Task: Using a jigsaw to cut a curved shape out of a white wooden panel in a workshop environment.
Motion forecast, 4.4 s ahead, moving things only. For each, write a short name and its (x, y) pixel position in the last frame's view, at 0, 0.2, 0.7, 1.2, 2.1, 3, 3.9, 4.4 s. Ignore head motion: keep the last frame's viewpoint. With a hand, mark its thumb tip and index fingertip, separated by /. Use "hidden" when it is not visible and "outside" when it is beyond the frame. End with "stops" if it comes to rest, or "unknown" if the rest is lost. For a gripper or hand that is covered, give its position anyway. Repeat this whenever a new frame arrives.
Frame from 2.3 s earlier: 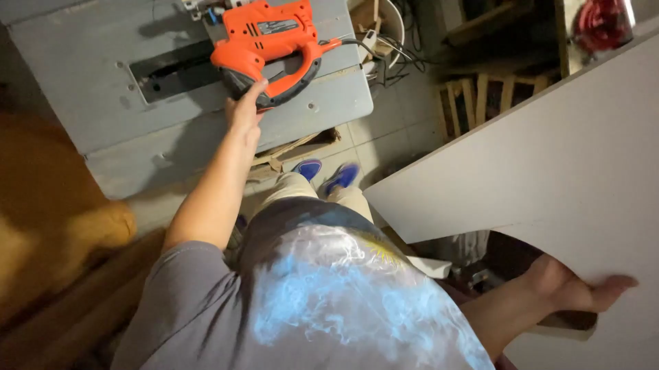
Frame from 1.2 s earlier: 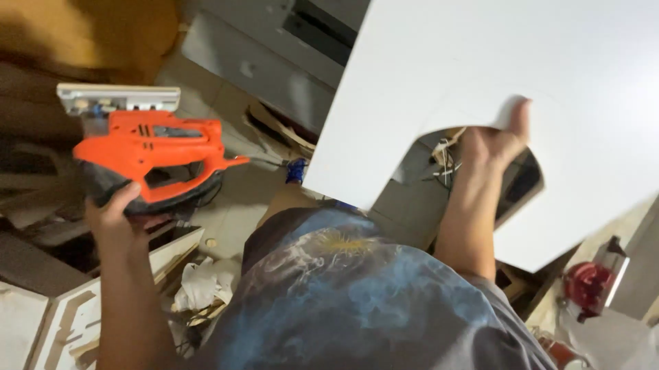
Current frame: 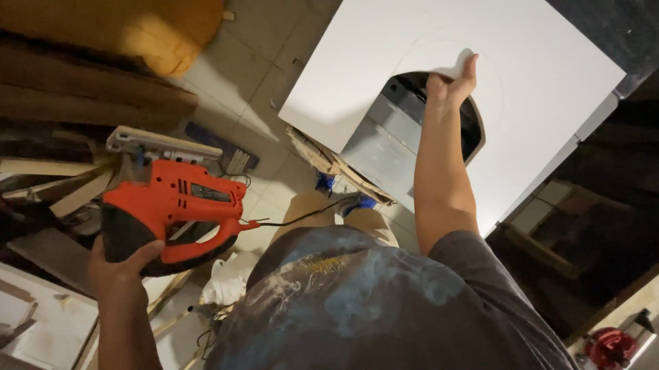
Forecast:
orange and black jigsaw: (173, 209) (185, 206) (229, 189) (325, 211) (359, 212) (365, 116) (365, 108) (341, 100)
white panel with arched cutout: (463, 60) (460, 61) (457, 79) (457, 79) (457, 79) (445, 126) (453, 117) (478, 125)
left hand: (162, 241)/(119, 222) (172, 235)/(121, 219) (221, 224)/(188, 202) (309, 251)/(275, 214) (349, 236)/(333, 205) (360, 127)/(358, 81) (366, 112)/(360, 109) (342, 104)/(338, 97)
right hand: (477, 53)/(462, 45) (476, 54)/(460, 44) (353, 135)/(354, 124) (356, 211)/(353, 174) (405, 203)/(409, 189) (469, 181)/(482, 149) (455, 181)/(487, 150) (478, 195)/(486, 174)

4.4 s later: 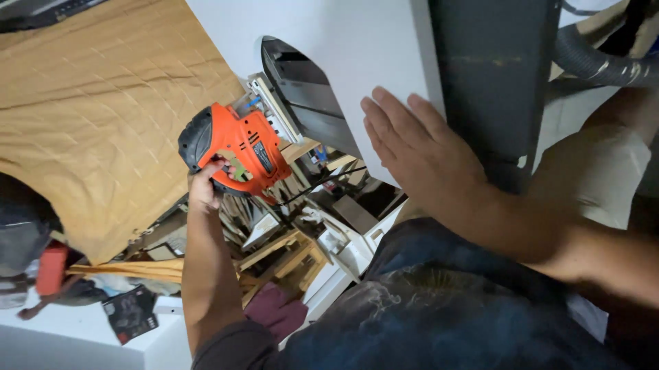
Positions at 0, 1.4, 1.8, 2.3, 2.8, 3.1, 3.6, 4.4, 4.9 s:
orange and black jigsaw: (237, 146) (226, 149) (222, 143) (225, 127) (223, 128) (220, 128) (220, 128) (214, 124) (216, 118)
white panel with arched cutout: (329, 36) outside outside outside stops
left hand: (222, 162)/(221, 158) (232, 158)/(232, 162) (235, 160)/(228, 168) (237, 152)/(239, 156) (237, 155)/(233, 164) (237, 155)/(231, 165) (235, 158)/(233, 163) (231, 152)/(224, 162) (231, 144)/(229, 155)
right hand: (384, 148)/(360, 117) outside outside outside outside outside outside outside outside

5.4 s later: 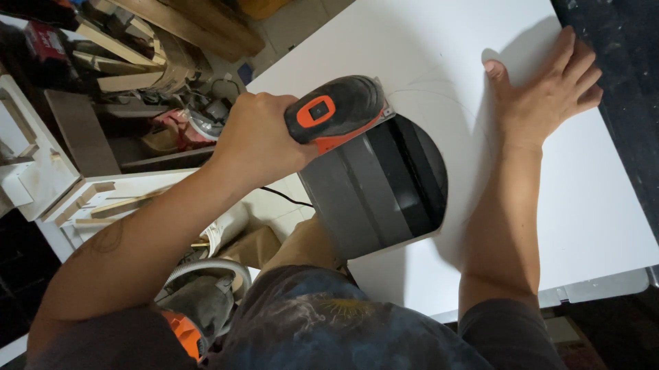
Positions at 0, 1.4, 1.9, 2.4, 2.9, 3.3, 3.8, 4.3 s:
orange and black jigsaw: (336, 113) (342, 108) (343, 107) (344, 105) (344, 104) (344, 107) (347, 104) (348, 103)
left hand: (308, 146)/(293, 145) (315, 140)/(292, 140) (316, 137)/(301, 138) (317, 138)/(296, 139) (316, 136)/(300, 135) (319, 138)/(301, 140) (323, 137)/(309, 137) (321, 136)/(305, 135)

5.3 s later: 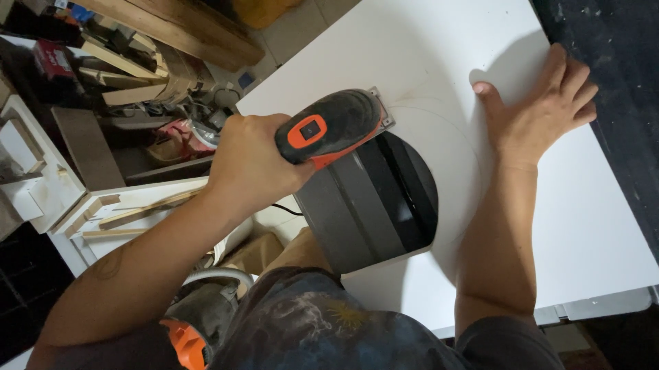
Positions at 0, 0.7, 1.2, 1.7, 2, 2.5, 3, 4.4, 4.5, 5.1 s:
orange and black jigsaw: (331, 127) (332, 125) (334, 123) (336, 122) (338, 122) (340, 121) (342, 120) stops
left hand: (306, 159)/(283, 162) (308, 158)/(291, 159) (310, 155)/(290, 159) (312, 156)/(291, 154) (311, 156)/(294, 154) (307, 154)/(290, 152) (312, 153)/(289, 153) (306, 154)/(295, 149) (307, 153)/(293, 149) (304, 151)/(303, 141)

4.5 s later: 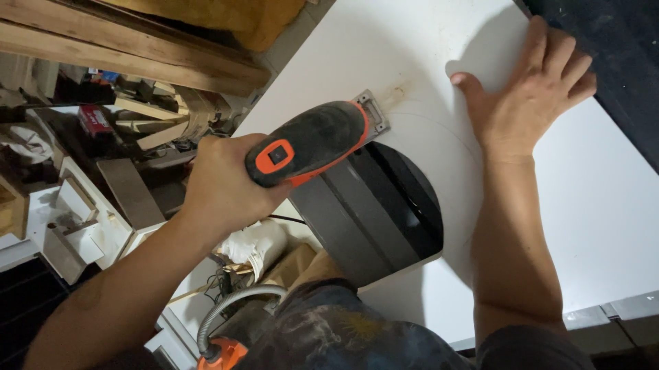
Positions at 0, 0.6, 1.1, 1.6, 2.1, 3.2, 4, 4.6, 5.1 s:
orange and black jigsaw: (313, 141) (313, 140) (313, 140) (311, 141) (310, 141) (301, 165) (308, 138) (284, 164) (300, 144)
white panel with arched cutout: (454, 140) (454, 140) (454, 140) (454, 140) (454, 140) (454, 140) (454, 140) (467, 153) (458, 156)
left hand: (280, 181)/(264, 180) (276, 179)/(273, 170) (274, 179)/(267, 172) (275, 180)/(248, 182) (287, 179)/(278, 170) (278, 209)/(285, 191) (274, 175)/(265, 171) (253, 174)/(236, 163) (267, 160)/(246, 159)
right hand: (442, 70)/(537, 25) (442, 70)/(537, 23) (443, 69)/(537, 25) (445, 73)/(538, 23) (448, 75)/(537, 20) (447, 76)/(536, 18) (439, 68)/(531, 17) (528, 121)/(614, 112) (497, 94)/(584, 70)

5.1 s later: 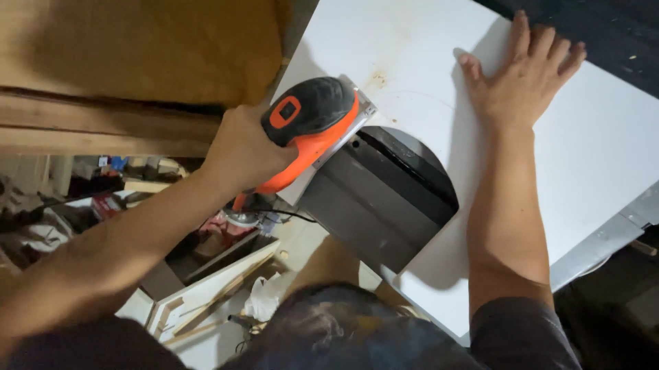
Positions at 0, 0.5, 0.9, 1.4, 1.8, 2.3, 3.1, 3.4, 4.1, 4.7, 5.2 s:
orange and black jigsaw: (309, 123) (310, 124) (310, 123) (310, 121) (313, 118) (312, 116) (315, 114) (314, 113) stops
left hand: (283, 146)/(266, 145) (280, 148)/(264, 147) (280, 148)/(261, 144) (281, 147)/(260, 142) (283, 146)/(259, 140) (286, 144)/(261, 141) (283, 141)/(263, 136) (283, 139)/(262, 134) (280, 135)/(270, 128) (273, 132)/(273, 123) (276, 129)/(269, 121)
right hand: (462, 53)/(524, 13) (459, 55)/(518, 23) (457, 55)/(519, 23) (454, 53)/(519, 24) (454, 53)/(519, 25) (454, 52)/(518, 22) (455, 57)/(519, 18) (456, 56)/(518, 19) (459, 60)/(523, 11) (457, 63)/(523, 12) (456, 59)/(518, 14)

